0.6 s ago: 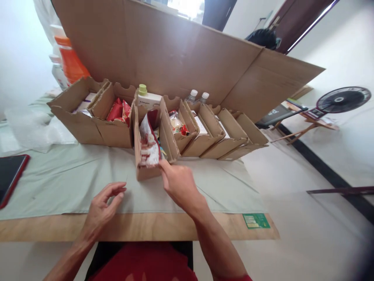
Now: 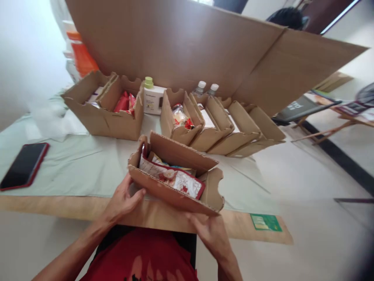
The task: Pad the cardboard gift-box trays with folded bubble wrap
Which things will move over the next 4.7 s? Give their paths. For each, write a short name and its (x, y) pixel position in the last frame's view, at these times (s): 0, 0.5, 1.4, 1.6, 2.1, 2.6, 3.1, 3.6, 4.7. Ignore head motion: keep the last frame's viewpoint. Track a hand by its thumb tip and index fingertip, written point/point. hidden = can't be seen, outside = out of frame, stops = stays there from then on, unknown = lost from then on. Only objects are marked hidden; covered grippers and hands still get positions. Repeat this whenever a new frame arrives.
cardboard tray with white-and-maroon packet: (174, 176) (183, 148) stops
bubble wrap sheet: (70, 125) (70, 125) (85, 157) (118, 178) (163, 193) (164, 191) (165, 209) (156, 209) (154, 207)
left hand: (144, 186)/(142, 172) (100, 150)/(104, 146) (94, 169)/(95, 177) (129, 203)/(131, 206) (145, 193)/(149, 193) (145, 197)/(150, 186) (140, 192)/(140, 192) (141, 191)/(142, 171) (119, 223)/(138, 206)
right hand: (189, 211)/(194, 192) (203, 182)/(206, 177) (135, 199)/(135, 178) (134, 195)/(128, 184) (212, 198)/(203, 187) (178, 214)/(179, 196) (192, 201)/(187, 202) (196, 200)/(193, 189) (184, 237)/(176, 218)

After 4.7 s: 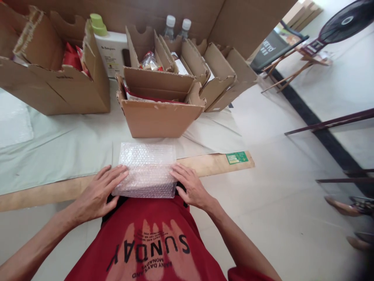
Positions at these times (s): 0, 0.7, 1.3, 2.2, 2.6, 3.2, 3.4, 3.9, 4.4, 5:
bubble wrap sheet: (146, 169) (148, 172) (151, 160) (112, 165) (123, 161) (121, 163) (121, 160) (123, 157) (120, 152) (121, 146)
left hand: (117, 190)/(130, 172) (127, 183)/(132, 177) (129, 160)/(124, 151) (106, 185)/(102, 186) (113, 182)/(110, 182) (110, 198)/(94, 178) (114, 175)/(112, 166) (115, 171)/(110, 160) (116, 159)/(118, 153) (107, 160)/(106, 159)
right hand: (179, 184)/(169, 172) (178, 181)/(174, 168) (173, 160)/(179, 147) (102, 132)/(84, 130) (148, 183)/(129, 172) (132, 182)/(124, 174) (133, 176)/(127, 164) (134, 176)/(128, 172) (132, 163)/(128, 155) (131, 153)/(129, 148)

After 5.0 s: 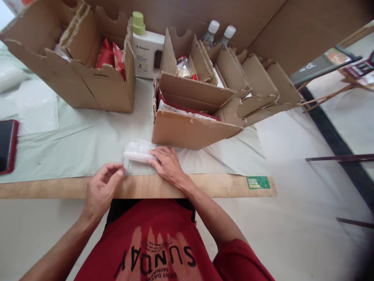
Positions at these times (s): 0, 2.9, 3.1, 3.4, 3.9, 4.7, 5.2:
cardboard tray with white-and-maroon packet: (196, 114) (196, 114) (196, 116) (185, 110) (230, 25) (166, 126) (131, 123)
bubble wrap sheet: (139, 151) (147, 71) stops
right hand: (148, 160)/(146, 154) (236, 140)/(247, 118) (216, 139)/(215, 123) (224, 139)/(220, 118) (329, 97)/(268, 78) (207, 142)/(204, 121) (169, 109)/(173, 93)

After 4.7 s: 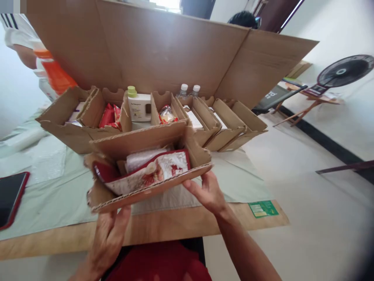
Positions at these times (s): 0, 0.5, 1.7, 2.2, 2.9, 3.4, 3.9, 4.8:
cardboard tray with white-and-maroon packet: (149, 168) (123, 166) (138, 128) (143, 122) (143, 122) (143, 122) (142, 120) (137, 116)
cardboard tray with red snack packets: (108, 117) (108, 117) (108, 117) (108, 117) (108, 117) (108, 117) (108, 117) (95, 175)
left hand: (129, 203)/(123, 180) (133, 231)/(107, 206) (140, 164)/(121, 146) (141, 147)/(126, 131) (167, 157)/(168, 155) (141, 153)/(133, 142) (140, 146)/(127, 130) (77, 204)/(69, 194)
right hand: (182, 178)/(181, 159) (154, 151)/(158, 136) (207, 140)/(209, 125) (207, 139)/(203, 139) (216, 150)/(214, 146) (171, 137)/(168, 126) (148, 128)/(146, 127) (127, 193)/(129, 202)

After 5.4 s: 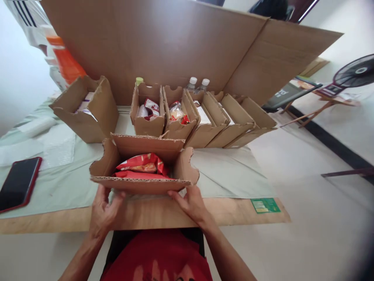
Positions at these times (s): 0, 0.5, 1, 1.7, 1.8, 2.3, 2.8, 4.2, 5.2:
cardboard tray with red snack packets: (145, 165) (169, 145) stops
bubble wrap sheet: (58, 147) (58, 147) (58, 139) (132, 183) (132, 184) (133, 188) (158, 192) (162, 190) (158, 190)
left hand: (122, 188)/(116, 174) (122, 165)/(123, 159) (65, 154)/(67, 155) (137, 197)/(138, 193) (122, 189)/(121, 185) (108, 179)/(107, 177) (141, 186)/(141, 180) (133, 195)/(135, 196) (135, 190)/(129, 185)
right hand: (171, 190)/(174, 179) (189, 173)/(189, 170) (185, 181)/(185, 179) (164, 191)/(161, 183) (167, 190)/(164, 183) (157, 187)/(154, 187) (182, 185)/(176, 182) (193, 195)/(183, 190) (184, 183)/(184, 178)

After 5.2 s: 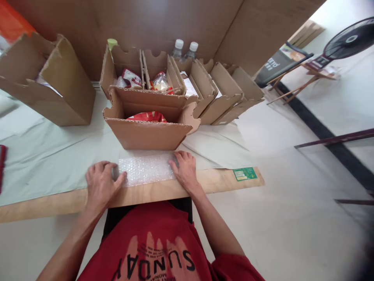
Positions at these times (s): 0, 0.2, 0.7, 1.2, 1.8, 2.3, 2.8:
bubble wrap sheet: (147, 169) (147, 173) (109, 171) (106, 162) (108, 164) (108, 167) (108, 167)
left hand: (123, 171)/(117, 166) (121, 174)/(120, 175) (98, 148)/(98, 136) (104, 181)/(108, 173) (102, 184)/(106, 177) (102, 183)/(104, 173) (91, 178)/(90, 174)
right hand: (173, 160)/(173, 156) (168, 164)/(166, 161) (117, 196)/(113, 186) (122, 177)/(121, 171) (120, 174)/(118, 173) (121, 175)/(115, 172) (117, 169)/(113, 166)

